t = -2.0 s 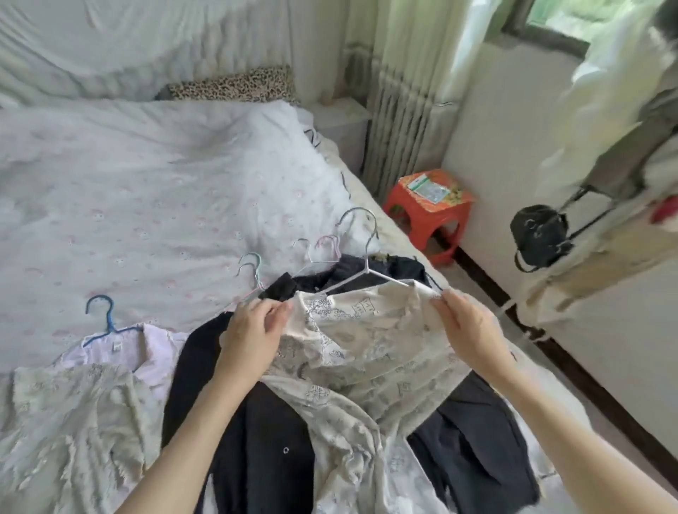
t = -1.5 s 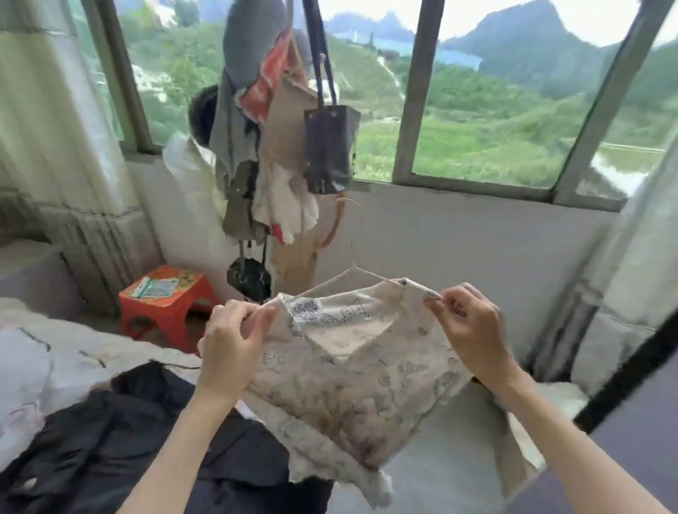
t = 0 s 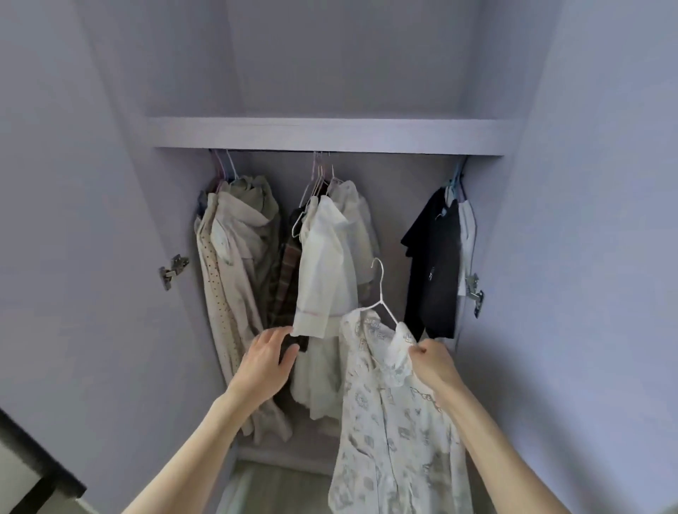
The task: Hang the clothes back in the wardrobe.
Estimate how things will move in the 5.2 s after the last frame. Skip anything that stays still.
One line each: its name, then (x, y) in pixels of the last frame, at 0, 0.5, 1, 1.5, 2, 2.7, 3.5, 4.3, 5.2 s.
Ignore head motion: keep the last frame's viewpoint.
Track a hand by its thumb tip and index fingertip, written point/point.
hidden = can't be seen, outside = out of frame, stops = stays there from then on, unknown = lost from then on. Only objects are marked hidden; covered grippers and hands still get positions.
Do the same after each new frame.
cream patterned blouse on hanger: (394, 424) (384, 291) (362, 230) (362, 219) (347, 210) stops
left hand: (294, 340)/(290, 320) (315, 263)/(306, 245) (324, 226)/(300, 211) (316, 222)/(298, 217) (304, 228)/(296, 217) (291, 240)/(281, 227) (138, 512)/(109, 504) unknown
right hand: (418, 343)/(419, 358) (405, 254)/(398, 260) (388, 204)/(384, 209) (360, 197)/(364, 190) (311, 200)/(318, 188) (297, 218)/(302, 200) (195, 417)/(185, 398) unknown

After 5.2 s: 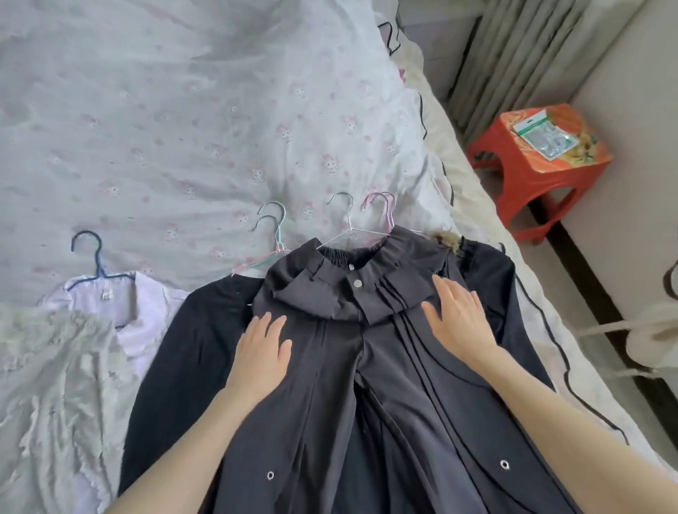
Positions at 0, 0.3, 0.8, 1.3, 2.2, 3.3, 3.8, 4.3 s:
dark gray trousers on hanger: (366, 387) (364, 360) (361, 365) (398, 397) hidden hidden hidden hidden
left hand: (286, 336)/(279, 310) (297, 265)/(283, 245) (297, 266)/(285, 263) (340, 292)/(268, 305) unknown
right hand: (426, 300)/(438, 272) (414, 249)/(426, 230) (418, 259)/(433, 256) (608, 344)/(612, 316) unknown

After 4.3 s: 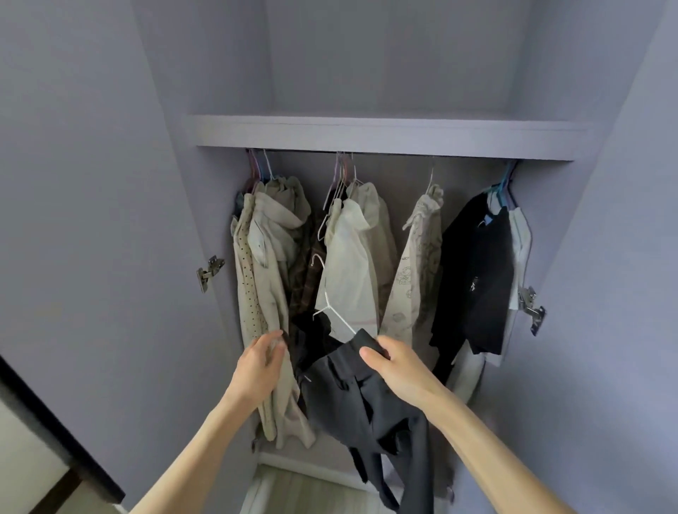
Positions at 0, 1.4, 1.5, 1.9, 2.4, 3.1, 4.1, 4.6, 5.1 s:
dark gray trousers on hanger: (366, 413) (259, 204) (260, 196) (269, 189) (260, 175) (249, 315) stops
left hand: (282, 340)/(283, 329) (259, 224)/(253, 210) (263, 223)/(252, 210) (261, 226)/(240, 212) (254, 227)/(247, 219) (254, 253)/(253, 229) outside unknown
right hand: (360, 345)/(371, 364) (290, 190)/(295, 192) (291, 183)/(297, 183) (292, 192)/(300, 194) (267, 195)/(273, 189) (261, 233)/(265, 219) (147, 508)/(117, 495) unknown

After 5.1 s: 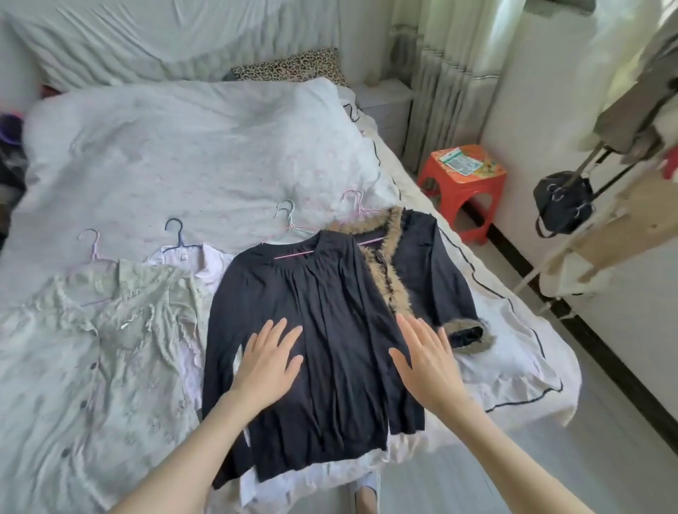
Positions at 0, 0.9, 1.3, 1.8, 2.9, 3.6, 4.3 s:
black long-sleeve top on hanger: (312, 350) (312, 350) (314, 336) (306, 316) (613, 485) outside outside
left hand: (298, 350)/(299, 319) (249, 275)/(245, 260) (252, 251)/(248, 252) (247, 227)/(241, 217) outside unknown
right hand: (392, 343)/(399, 307) (328, 241)/(330, 229) (326, 238)/(331, 234) (339, 224)/(343, 229) outside unknown

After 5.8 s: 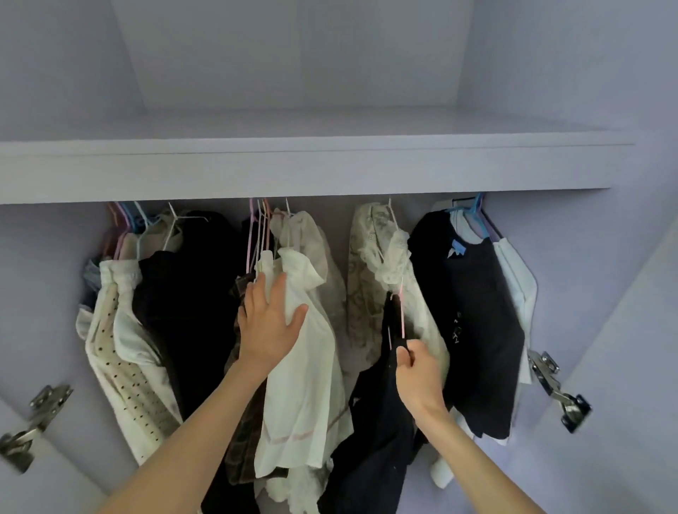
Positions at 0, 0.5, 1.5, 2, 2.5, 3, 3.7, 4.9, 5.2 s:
black long-sleeve top on hanger: (376, 429) (392, 401) (378, 328) (402, 330) (387, 359) stops
left hand: (302, 304)/(279, 272) (286, 296)/(276, 270) (287, 298)/(276, 271) (290, 297)/(277, 272) (286, 393)/(279, 357) outside unknown
right hand: (403, 345)/(397, 351) (392, 334)/(384, 336) (399, 252)/(398, 260) (410, 263)/(414, 265) (381, 373)/(390, 332) outside unknown

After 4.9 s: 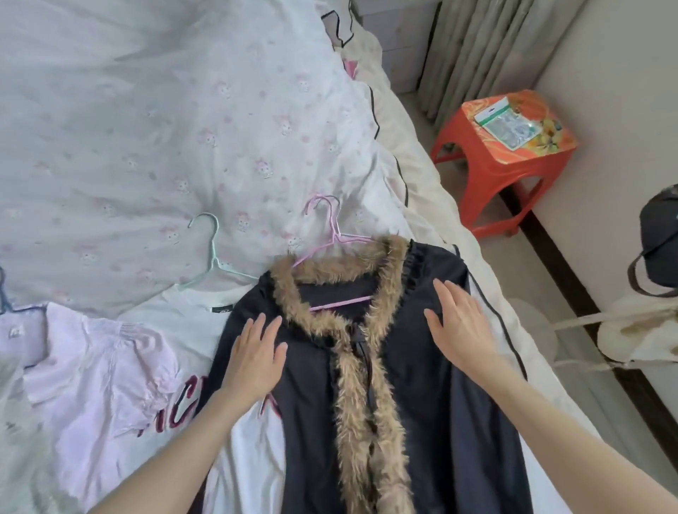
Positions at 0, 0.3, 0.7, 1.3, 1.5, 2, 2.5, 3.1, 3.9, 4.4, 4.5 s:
fur-trimmed dark jacket on hanger: (366, 387) (363, 367) (364, 371) (427, 433) outside hidden hidden hidden hidden hidden hidden
left hand: (282, 340)/(274, 311) (282, 281)/(271, 268) (284, 289)/(272, 293) (328, 261)/(285, 280) (625, 314)/(441, 261) unknown
right hand: (429, 309)/(439, 278) (407, 255)/(414, 241) (407, 267)/(416, 263) (592, 307)/outside outside unknown

